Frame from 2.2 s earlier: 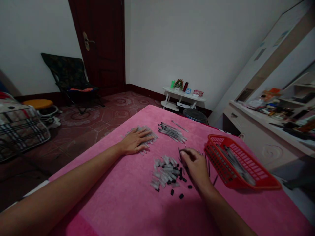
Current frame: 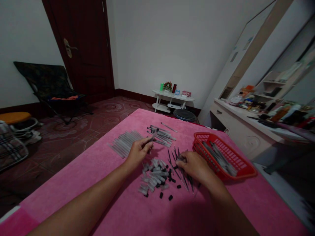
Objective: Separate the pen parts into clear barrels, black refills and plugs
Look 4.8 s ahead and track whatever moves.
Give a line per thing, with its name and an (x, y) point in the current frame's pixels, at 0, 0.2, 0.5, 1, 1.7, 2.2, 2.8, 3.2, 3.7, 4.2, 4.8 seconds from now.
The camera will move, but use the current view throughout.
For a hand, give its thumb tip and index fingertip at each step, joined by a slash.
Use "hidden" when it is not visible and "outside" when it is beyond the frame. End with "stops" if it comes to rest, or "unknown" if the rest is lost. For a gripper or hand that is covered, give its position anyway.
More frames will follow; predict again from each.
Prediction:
clear pen barrel: (148, 142) (150, 145) (159, 153) (158, 154) (158, 154) (158, 154) (158, 155) (159, 152) (158, 155) (161, 157) (145, 139)
black pen refill: hidden hidden hidden hidden hidden hidden hidden hidden hidden (178, 163) (201, 178)
left hand: (154, 143)/(156, 142) (154, 146)/(157, 143) (154, 155)/(160, 152) (151, 158)/(159, 154) (151, 158)/(159, 154) (149, 159)/(158, 154) (150, 159)/(159, 154) (150, 157)/(158, 153) (153, 158)/(159, 155) (151, 160)/(159, 156) (149, 137)/(146, 137)
right hand: (178, 162)/(180, 165) (169, 163)/(170, 162) (172, 150)/(173, 161) (170, 154)/(171, 161) (170, 155)/(170, 160) (168, 157)/(169, 156) (173, 156)/(173, 160) (172, 154)/(174, 152) (170, 154)/(172, 158) (188, 167)/(193, 170) (202, 162)/(203, 165)

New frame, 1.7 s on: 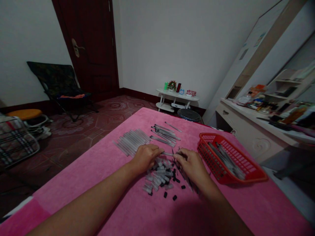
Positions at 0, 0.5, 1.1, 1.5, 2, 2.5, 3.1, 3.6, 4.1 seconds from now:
clear pen barrel: (163, 153) (163, 154) (164, 154) (164, 152) (163, 154) (166, 157) (150, 138) (133, 129) (113, 145)
black pen refill: hidden hidden hidden hidden hidden (184, 163) (207, 180) hidden hidden
left hand: (156, 157)/(163, 153) (154, 158)/(163, 153) (155, 158)/(163, 154) (155, 156)/(163, 153) (157, 157)/(164, 155) (155, 159)/(164, 155) (154, 136)/(151, 136) (138, 126)/(135, 130) (118, 141)/(109, 134)
right hand: (175, 155)/(175, 160) (173, 157)/(174, 156) (179, 156)/(178, 160) (177, 154)/(179, 152) (175, 154)/(177, 158) (194, 168)/(199, 171) (208, 163)/(209, 167) (201, 160)/(204, 165) (194, 160)/(199, 165)

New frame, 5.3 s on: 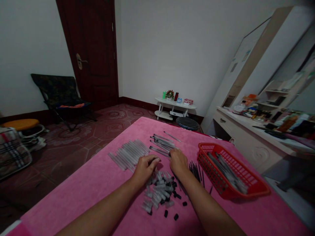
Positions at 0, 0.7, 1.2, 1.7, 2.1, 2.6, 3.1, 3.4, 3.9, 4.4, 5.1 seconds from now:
clear pen barrel: (160, 151) (159, 163) (154, 159) (151, 152) (158, 160) (162, 167) stops
left hand: (159, 159)/(161, 165) (160, 158)/(162, 156) (159, 155)/(156, 156) (157, 155)/(158, 150) (155, 165)/(164, 157) (154, 170)/(165, 163) (154, 172)/(164, 165) (154, 172)/(164, 166) stops
right hand: (172, 158)/(170, 155) (166, 171)/(166, 181) (164, 176)/(164, 184) (161, 186)/(161, 184) (168, 171)/(170, 176) (175, 165)/(180, 178) (175, 167)/(176, 175) (174, 171)/(174, 172) (175, 170)/(176, 177) (174, 173)/(173, 171) (176, 172)/(174, 175)

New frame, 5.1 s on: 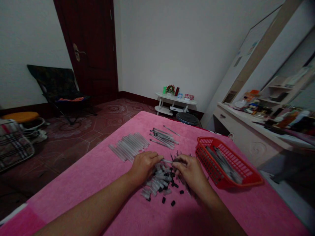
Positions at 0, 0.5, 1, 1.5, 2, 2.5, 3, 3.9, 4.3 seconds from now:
clear pen barrel: (162, 160) (161, 159) (160, 156) (162, 160) (159, 151) (111, 154) (120, 158) (125, 185) (126, 186)
black pen refill: hidden hidden (177, 156) (205, 141) (199, 147) (185, 152) (190, 152) hidden hidden
left hand: (155, 164)/(162, 159) (151, 164)/(161, 158) (150, 163)/(160, 156) (157, 161)/(169, 157) (167, 153)/(166, 148) (116, 153)/(111, 150) (121, 152)/(116, 147) (112, 156)/(118, 152) (103, 168)/(111, 167)
right hand: (174, 163)/(173, 166) (173, 168)/(174, 168) (187, 156)/(187, 158) (231, 143)/(233, 143) (222, 144)/(220, 143) (204, 147)/(203, 148) (204, 148)/(203, 147) (179, 169)/(178, 170) (146, 180)/(142, 178)

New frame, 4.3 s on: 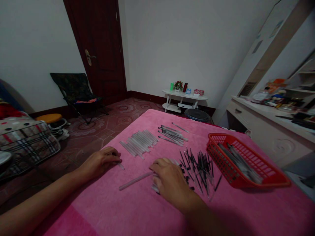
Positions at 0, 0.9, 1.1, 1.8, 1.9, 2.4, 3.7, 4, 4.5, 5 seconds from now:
clear pen barrel: (137, 180) (133, 161) (134, 159) hidden hidden hidden hidden hidden hidden hidden
clear pen barrel: (168, 140) (165, 139) (167, 139) (166, 146) (163, 146) (165, 143) (151, 140) (157, 145) (170, 153) (169, 157)
left hand: (116, 162)/(123, 161) (127, 159)/(133, 156) (129, 157)/(135, 156) unknown
right hand: (156, 175)/(152, 173) (170, 143)/(168, 140) (179, 143)/(176, 141) (173, 155)/(173, 157) (170, 157)/(170, 159) (167, 157)/(166, 163) (167, 181)/(167, 179) (172, 180)/(173, 178) (183, 151)/(183, 158) (181, 159)/(180, 160)

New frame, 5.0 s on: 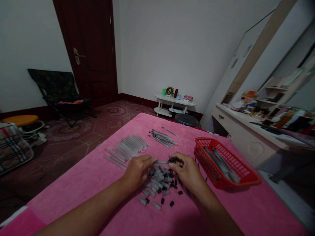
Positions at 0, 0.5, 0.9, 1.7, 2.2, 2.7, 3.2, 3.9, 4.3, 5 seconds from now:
clear pen barrel: (158, 162) (159, 162) (159, 162) (161, 166) (158, 165) (159, 165) (151, 157) (152, 155) (142, 148) (114, 167)
black pen refill: hidden hidden hidden hidden hidden hidden (178, 152) (181, 162) hidden hidden
left hand: (146, 168)/(158, 162) (146, 168)/(157, 163) (147, 168)/(157, 163) (149, 171)/(158, 170) (152, 169)/(153, 176) (153, 169)/(155, 174) (150, 159)/(153, 162) (157, 158)/(159, 158) (145, 147)/(148, 146) (115, 163)/(115, 172)
right hand: (170, 164)/(169, 165) (170, 162)/(171, 168) (170, 162)/(171, 167) (173, 167)/(173, 173) (179, 166)/(174, 165) (173, 165)/(172, 165) (193, 151)/(192, 150) (183, 155)/(180, 155) (181, 179)/(176, 178) (172, 175)/(171, 177)

